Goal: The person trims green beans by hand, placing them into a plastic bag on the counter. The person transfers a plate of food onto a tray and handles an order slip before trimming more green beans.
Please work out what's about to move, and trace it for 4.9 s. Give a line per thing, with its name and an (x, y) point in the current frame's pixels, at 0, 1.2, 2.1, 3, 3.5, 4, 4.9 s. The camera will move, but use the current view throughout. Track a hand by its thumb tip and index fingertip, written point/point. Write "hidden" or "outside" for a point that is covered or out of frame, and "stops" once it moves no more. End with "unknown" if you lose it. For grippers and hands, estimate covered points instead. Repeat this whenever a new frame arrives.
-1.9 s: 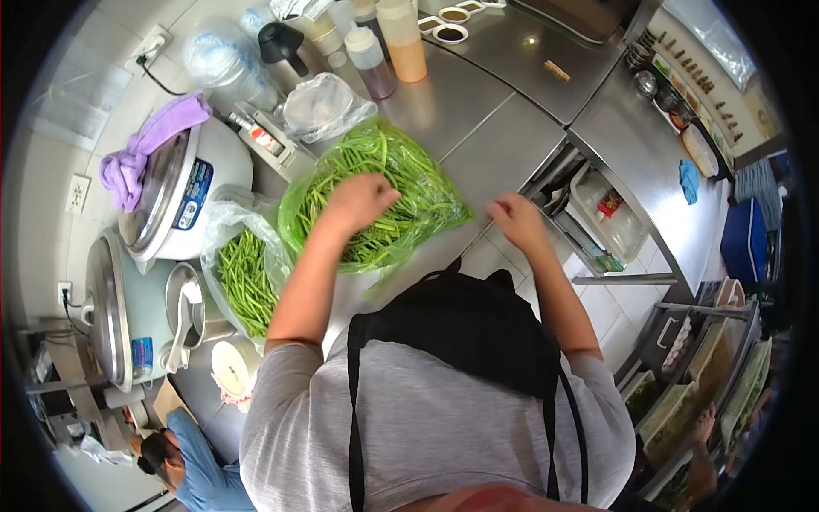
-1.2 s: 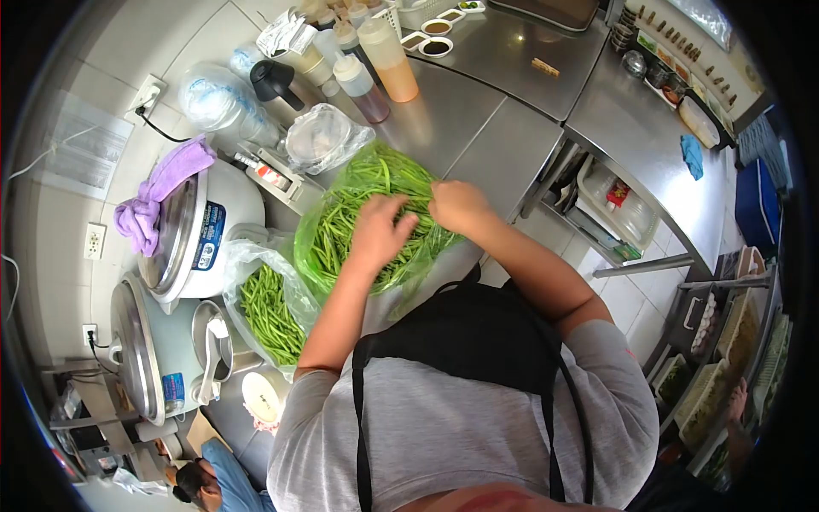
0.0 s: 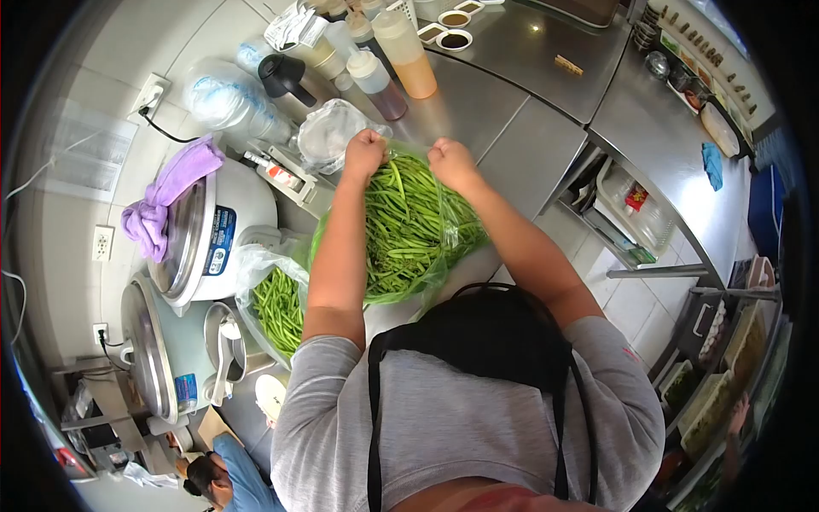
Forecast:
green plastic bag of green beans: (399, 224) (393, 244) stops
handful of green beans: hidden (329, 215) (402, 243) (368, 229) (333, 213) (358, 222) (350, 210)
left hand: (386, 140)/(383, 144) (354, 217)/(358, 224) (414, 254)/(422, 254) (319, 201)/(337, 229) (344, 206)/(342, 211) (368, 228)/(358, 227) (347, 200)/(355, 199)
right hand: (430, 150)/(433, 154) (453, 182)/(452, 181) (400, 223)/(397, 230) (390, 234)/(397, 233) (407, 211)/(401, 211) (407, 218)/(404, 205) (393, 237)/(398, 237)

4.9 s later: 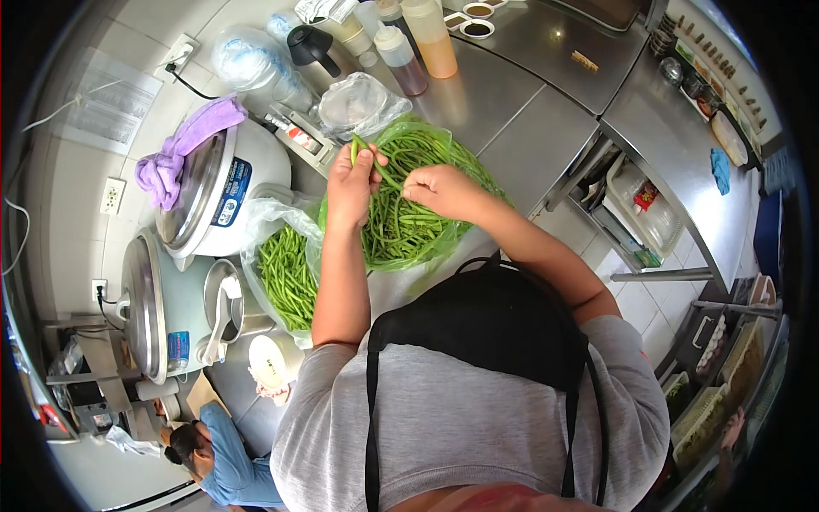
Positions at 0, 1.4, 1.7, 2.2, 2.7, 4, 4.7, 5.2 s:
handful of green beans: (369, 160) (383, 179) (379, 172) (378, 168) (352, 183) (349, 167) (376, 177) (378, 163)
left hand: (367, 149)/(374, 149) (393, 185)/(395, 182) (391, 173)/(396, 172) (391, 168)/(393, 160) (362, 187)/(355, 187) (363, 169)/(361, 165) (381, 185)/(373, 178) (396, 167)/(397, 161)
right hand: (407, 191)/(411, 194) (420, 179)/(427, 182) (430, 142)/(421, 151) (410, 180)/(414, 186) (419, 163)/(424, 155) (428, 160)/(420, 157) (422, 174)/(423, 168) (420, 169)/(422, 173)

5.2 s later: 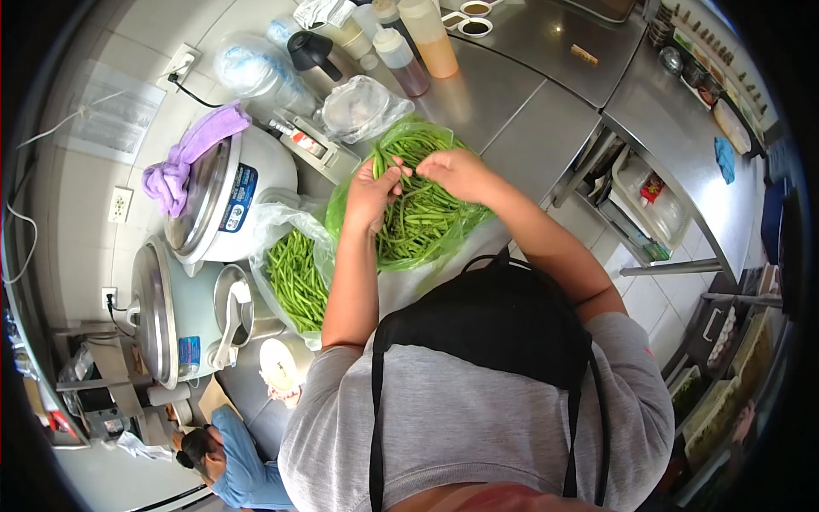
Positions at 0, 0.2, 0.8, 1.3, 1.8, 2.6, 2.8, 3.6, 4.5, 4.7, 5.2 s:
handful of green beans: (381, 164) (380, 163) (368, 175) (370, 173) (399, 176) (344, 170) (379, 185) (352, 184) (356, 164) (358, 164) (251, 243)
left hand: (399, 167)/(400, 161) (396, 164)/(395, 158) (374, 178)/(365, 175) (387, 173)/(386, 174) (415, 183)/(414, 183) (360, 161)/(360, 165) (392, 192)/(379, 187) (362, 190)/(356, 191) (369, 162)/(370, 160) (371, 164)/(373, 159) (263, 241)/(263, 234)
right hand: (423, 168)/(426, 172) (411, 176)/(412, 185) (421, 173)/(436, 176) (418, 161)/(413, 155) (420, 162)/(427, 161) (427, 155)/(422, 153) (422, 165)/(416, 160) (427, 167)/(426, 162) (405, 176)/(405, 185) (402, 182)/(404, 190) (411, 169)/(412, 166)

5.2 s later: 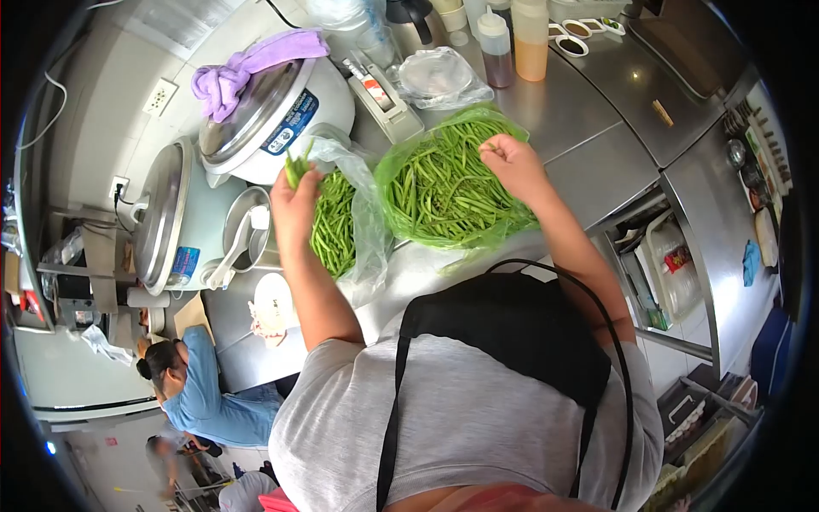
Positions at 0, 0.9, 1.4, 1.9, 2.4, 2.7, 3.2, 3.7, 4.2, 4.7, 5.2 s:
green plastic bag of green beans: (453, 180) (453, 180) (453, 180) (458, 178) (461, 178) (467, 183) (472, 183) stops
handful of green beans: hidden hidden hidden hidden hidden hidden hidden hidden (488, 161) (471, 141) (444, 147)
left hand: (311, 172)/(312, 165) (431, 172)/(421, 172) (435, 161)/(433, 162) (505, 207)/(520, 180) (499, 205)/(512, 189) (486, 183)/(496, 168) (451, 171)/(447, 148) (479, 170)/(476, 163) (486, 166)/(483, 166) (468, 130)/(475, 133) (448, 134)/(453, 134)
right hand: (484, 154)/(484, 152) (524, 159)/(519, 152) (509, 157)/(505, 147) (532, 188)/(548, 183) (535, 195)/(548, 170) (538, 194)/(548, 170) (538, 195)/(549, 169) (542, 174)/(546, 158) (505, 161)/(509, 161) (492, 172)/(492, 173) (498, 167)/(496, 163)

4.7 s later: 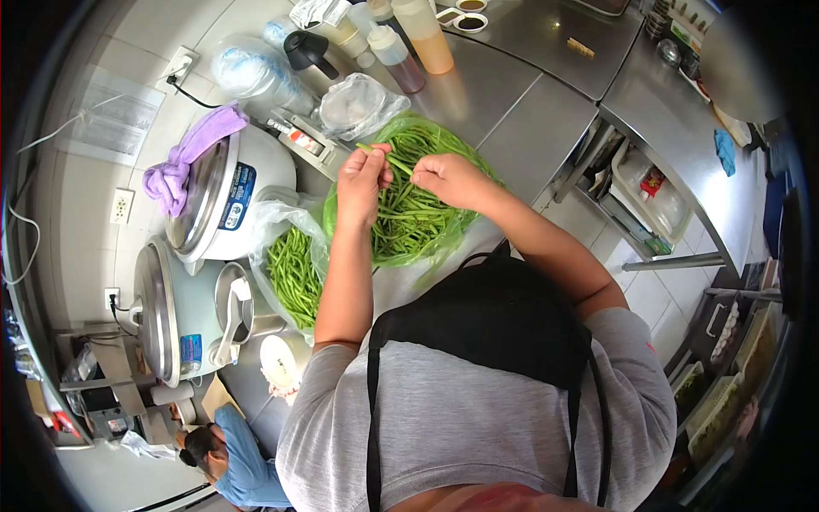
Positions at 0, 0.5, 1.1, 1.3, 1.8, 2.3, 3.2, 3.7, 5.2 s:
handful of green beans: (385, 157) (367, 172) (388, 163) (356, 156) (378, 166) (375, 160) (383, 163) (359, 158) (388, 169)
left hand: (378, 150)/(387, 149) (367, 159)/(371, 157) (397, 164)/(396, 162) (367, 151)/(373, 148) (375, 155)/(384, 152) (376, 152)/(389, 159) (391, 156)/(400, 161) (360, 149)/(367, 147) (399, 172)/(396, 173)
right hand: (415, 178)/(418, 178) (422, 170)/(420, 167) (410, 147)/(408, 148) (413, 157)/(410, 151) (414, 149)/(414, 152) (429, 129)/(426, 134) (422, 151)/(413, 153) (415, 156)/(420, 162) (415, 150)/(413, 149)

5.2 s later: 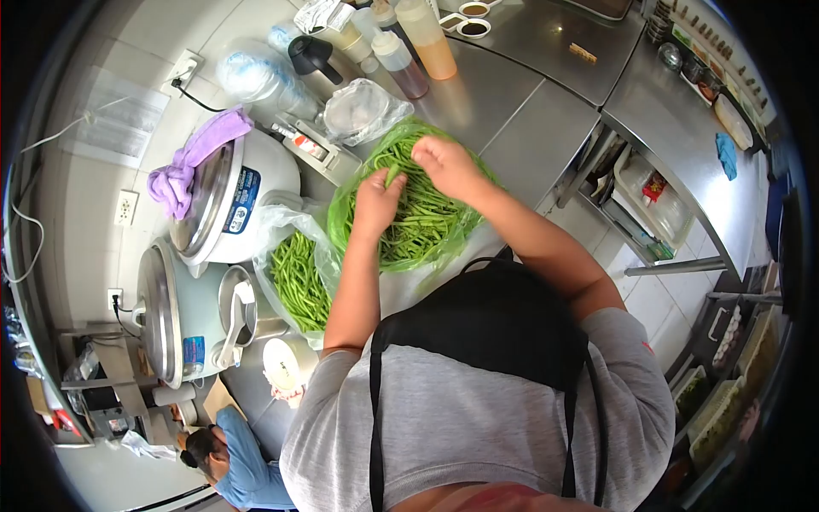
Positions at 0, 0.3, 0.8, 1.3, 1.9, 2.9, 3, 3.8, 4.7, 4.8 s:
handful of green beans: (392, 175) (357, 165) (368, 167) (387, 187) (365, 166) (325, 183) (321, 188) (273, 223) hidden hidden
left hand: (403, 178)/(400, 179) (369, 159)/(373, 158) (381, 163)/(390, 167) (392, 190)/(389, 183) (371, 161)/(378, 166) (312, 169)/(325, 171) (311, 173)/(323, 177) (284, 224)/(280, 212) (389, 161)/(385, 169) (370, 160)/(375, 164)
right hand: (418, 157)/(416, 156) (412, 178)/(409, 177) (406, 199)/(417, 199) (411, 183)/(413, 179) (426, 140)/(424, 146) (403, 239)/(416, 231) (404, 234)/(416, 229) (416, 165)/(416, 162) (450, 154)/(449, 155) (446, 156)/(444, 156)

